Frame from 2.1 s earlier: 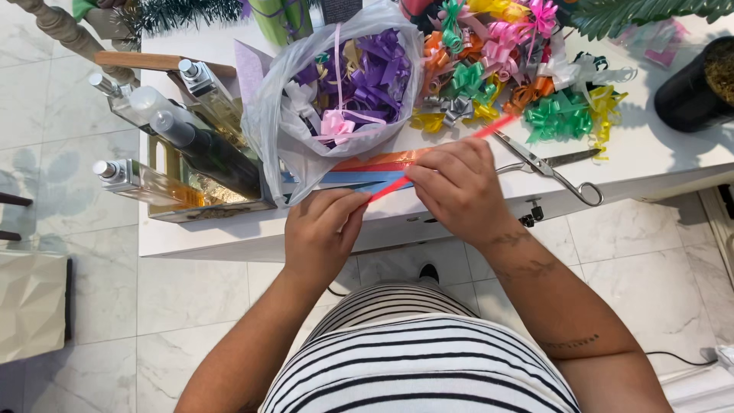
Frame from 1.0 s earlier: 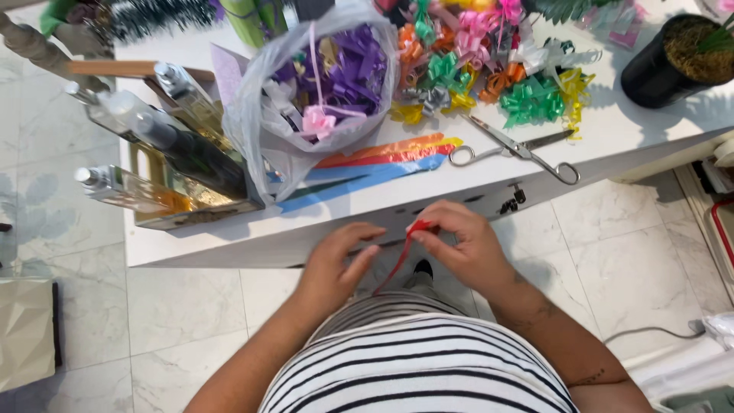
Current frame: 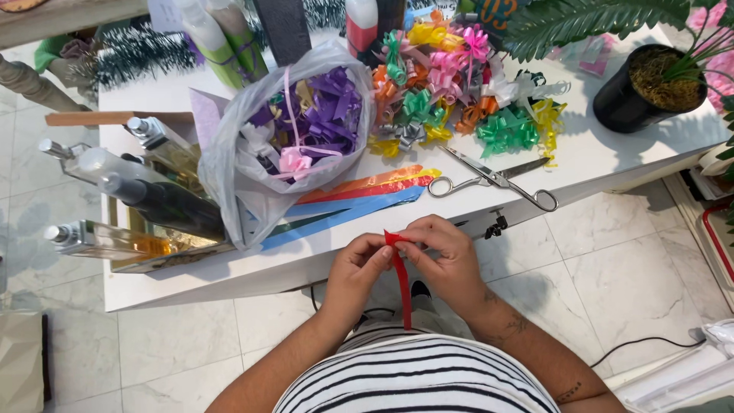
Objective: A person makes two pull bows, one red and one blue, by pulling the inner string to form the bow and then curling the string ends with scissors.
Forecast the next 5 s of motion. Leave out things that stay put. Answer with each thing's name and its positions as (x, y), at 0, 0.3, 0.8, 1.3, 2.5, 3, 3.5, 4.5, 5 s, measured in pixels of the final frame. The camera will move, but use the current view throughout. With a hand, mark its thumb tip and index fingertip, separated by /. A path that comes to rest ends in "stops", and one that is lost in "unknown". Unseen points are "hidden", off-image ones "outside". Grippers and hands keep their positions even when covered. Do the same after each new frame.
red pull bow ribbon: (398, 258) (419, 238) (486, 242) (493, 254) (494, 262) (468, 287) (408, 276) (384, 285) (391, 298)
left hand: (390, 246)/(394, 243) (417, 241)/(410, 232) (466, 231)/(467, 225) (481, 247)/(474, 241) (494, 279)/(497, 268) (461, 280)/(459, 274) (409, 267)/(402, 270) (381, 272)/(381, 279) (389, 280)/(385, 288)
right hand: (398, 240)/(394, 235) (423, 234)/(425, 226) (492, 241)/(493, 239) (502, 265)/(505, 268) (512, 274)/(510, 274) (465, 271)/(460, 269) (411, 241)/(408, 242) (403, 154)/(405, 159) (448, 124)/(456, 131)

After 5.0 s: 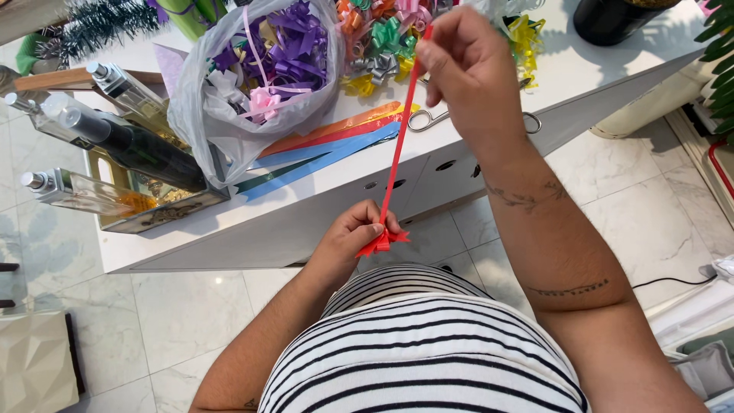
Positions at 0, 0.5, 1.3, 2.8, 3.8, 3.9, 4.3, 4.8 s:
red pull bow ribbon: (383, 237) (388, 234) (393, 221) (399, 235) (388, 242) (386, 244) (428, 247) (503, 255)
left hand: (381, 225)/(378, 233) (384, 223)/(385, 220) (397, 217)/(393, 203) (396, 220)/(393, 224) (391, 241)/(386, 236) (390, 244)/(386, 240) (431, 250)/(433, 242) (504, 246)/(505, 243)
right hand: (419, 45)/(428, 51) (388, 212)/(384, 207) (394, 196)/(396, 198) (391, 197)/(398, 200) (413, 223)/(395, 216) (401, 228)/(387, 223) (455, 224)/(461, 224) (506, 203)/(501, 207)

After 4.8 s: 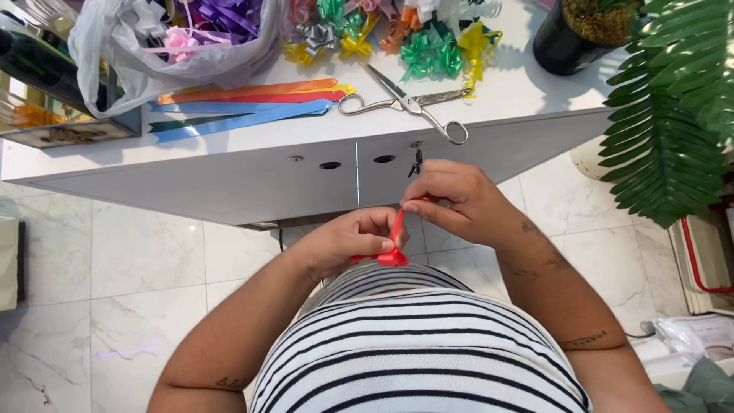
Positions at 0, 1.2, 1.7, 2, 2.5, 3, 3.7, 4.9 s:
red pull bow ribbon: (392, 254) (410, 203) (422, 219) (431, 241) (424, 247) (420, 248) (409, 244) (403, 229)
left hand: (396, 245)/(402, 243) (416, 197)/(411, 192) (418, 218)/(419, 207) (432, 236)/(436, 225) (428, 247)/(432, 235) (419, 246)/(418, 233) (411, 240)/(410, 226) (409, 234)/(417, 205)
right hand: (406, 204)/(403, 207) (423, 204)/(419, 202) (431, 202)/(426, 203) (433, 225)/(425, 217) (434, 238)/(436, 237) (428, 237)/(415, 225) (418, 241)/(422, 241) (406, 218)/(404, 216)

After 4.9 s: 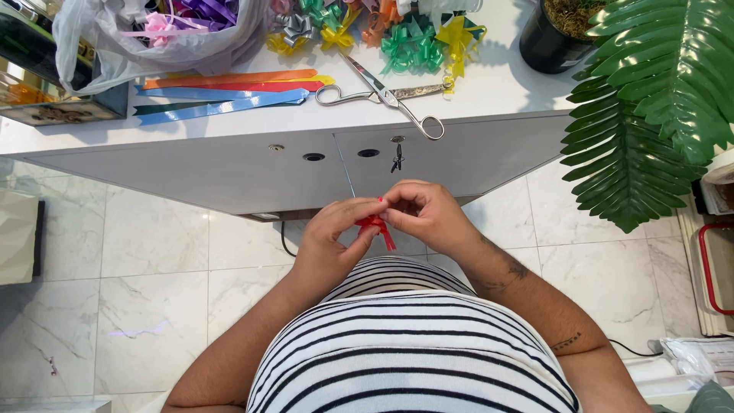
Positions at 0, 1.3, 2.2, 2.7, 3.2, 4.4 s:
red pull bow ribbon: (375, 224) (375, 249) (372, 255) (382, 260) (370, 253) (381, 252)
left hand: (379, 229)/(387, 200) (369, 245)/(372, 233) (378, 244)/(379, 238) (383, 258)/(382, 255) (379, 257)/(375, 255) (385, 237)/(393, 242)
right hand: (381, 214)/(379, 212) (376, 231)/(379, 226) (391, 222)/(397, 219) (399, 222)/(410, 221) (414, 223)/(422, 224) (392, 242)/(385, 237)

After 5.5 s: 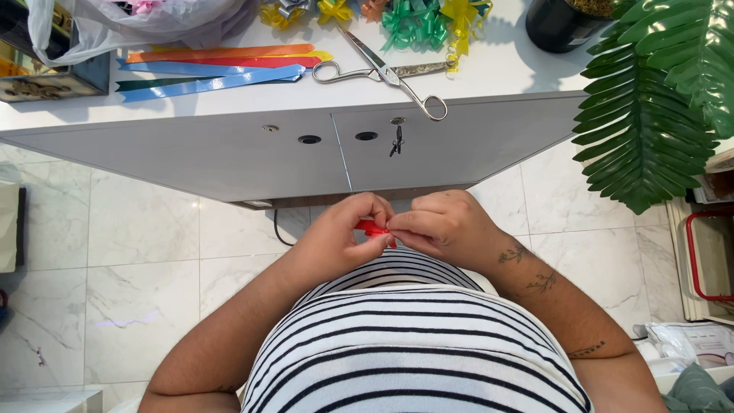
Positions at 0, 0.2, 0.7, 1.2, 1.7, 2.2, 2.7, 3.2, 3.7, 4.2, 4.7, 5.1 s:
red pull bow ribbon: (375, 229) (378, 226) (389, 224) (380, 212) (376, 208) (372, 202) (364, 203) (365, 203) (356, 209) (309, 191) (267, 201) (254, 193)
left hand: (391, 241)/(383, 232) (391, 234)/(398, 222) (392, 215)/(399, 213) (368, 198)/(373, 202) (353, 196)/(356, 203) (355, 194)/(359, 198) (374, 214)/(354, 183) (369, 207)/(369, 194) (371, 227)/(368, 207) (309, 196)/(317, 179) (271, 203)/(279, 195) (249, 198)/(258, 185)
right hand: (395, 226)/(391, 224) (407, 221)/(397, 215) (400, 218)/(400, 203) (398, 221)/(407, 226) (397, 222)/(410, 230) (411, 201)/(408, 196) (380, 207)/(379, 205) (368, 232)/(369, 204) (363, 214)/(365, 208) (313, 194)/(316, 186) (300, 185)/(302, 181) (433, 126)/(434, 125)

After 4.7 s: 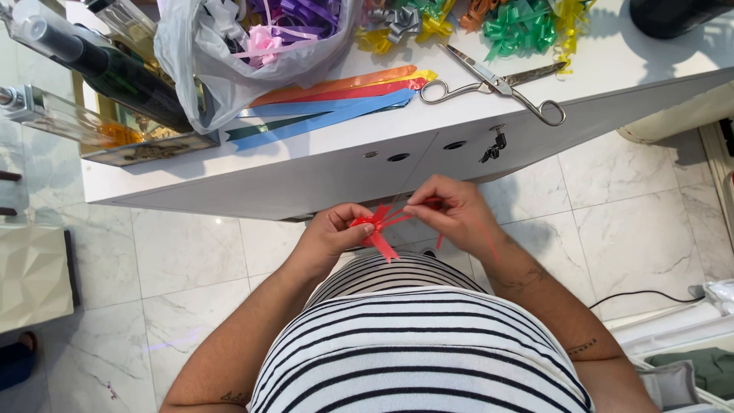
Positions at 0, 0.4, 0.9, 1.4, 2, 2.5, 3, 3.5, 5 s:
red pull bow ribbon: (373, 226) (356, 220) (343, 206) (363, 183) (376, 178) (386, 200) (372, 213) (376, 210) (351, 229)
silver metal scissors: (498, 84) (498, 84) (490, 77) (531, 84) (542, 184) (451, 209) (433, 218) (425, 215) (416, 235)
left hand: (374, 228)/(376, 218) (355, 226)/(357, 211) (341, 211)/(347, 206) (363, 188)/(366, 185) (377, 175)/(378, 165) (386, 203)/(380, 187) (371, 212)/(366, 202) (374, 212)/(368, 204) (352, 230)/(348, 220)
right hand: (409, 207)/(410, 203) (539, 128)/(541, 128) (498, 89)/(490, 67) (536, 94)/(516, 61) (535, 196)/(521, 185) (440, 207)/(440, 210) (417, 223)/(424, 220) (394, 223)/(417, 215) (419, 214)/(410, 243)

